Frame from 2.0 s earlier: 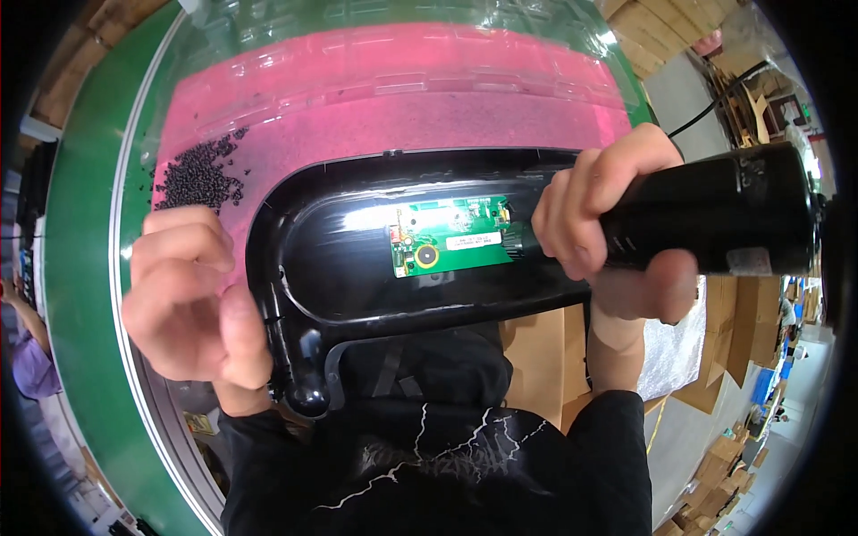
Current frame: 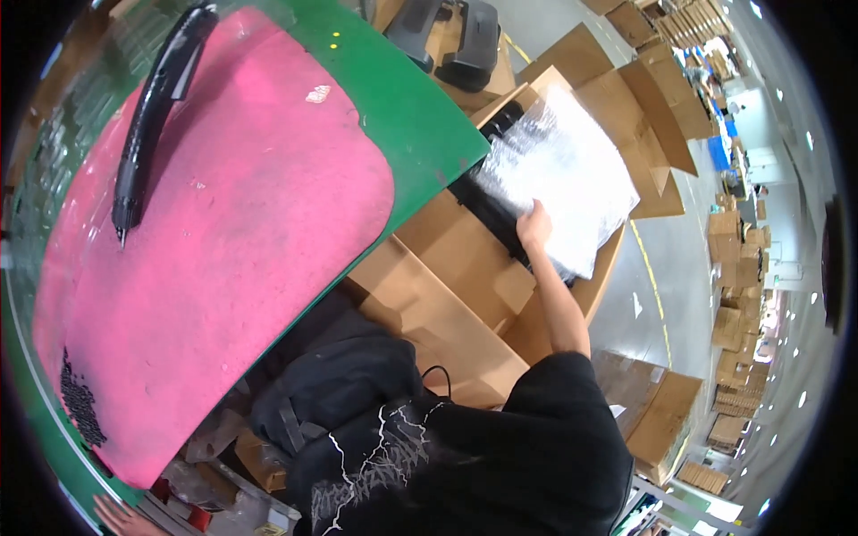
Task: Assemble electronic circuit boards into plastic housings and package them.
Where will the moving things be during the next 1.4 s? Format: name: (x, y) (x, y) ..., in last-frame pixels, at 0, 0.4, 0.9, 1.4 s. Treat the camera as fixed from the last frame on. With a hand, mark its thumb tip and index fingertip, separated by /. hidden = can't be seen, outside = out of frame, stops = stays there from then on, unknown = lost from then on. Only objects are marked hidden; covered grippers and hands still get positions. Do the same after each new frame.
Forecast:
bubble wrap sheet: (563, 174) (567, 238) (707, 270) (577, 171)
right hand: (528, 215)/(533, 201) (616, 272)/(617, 262) (780, 333)/(797, 303) (562, 239)/(552, 194)

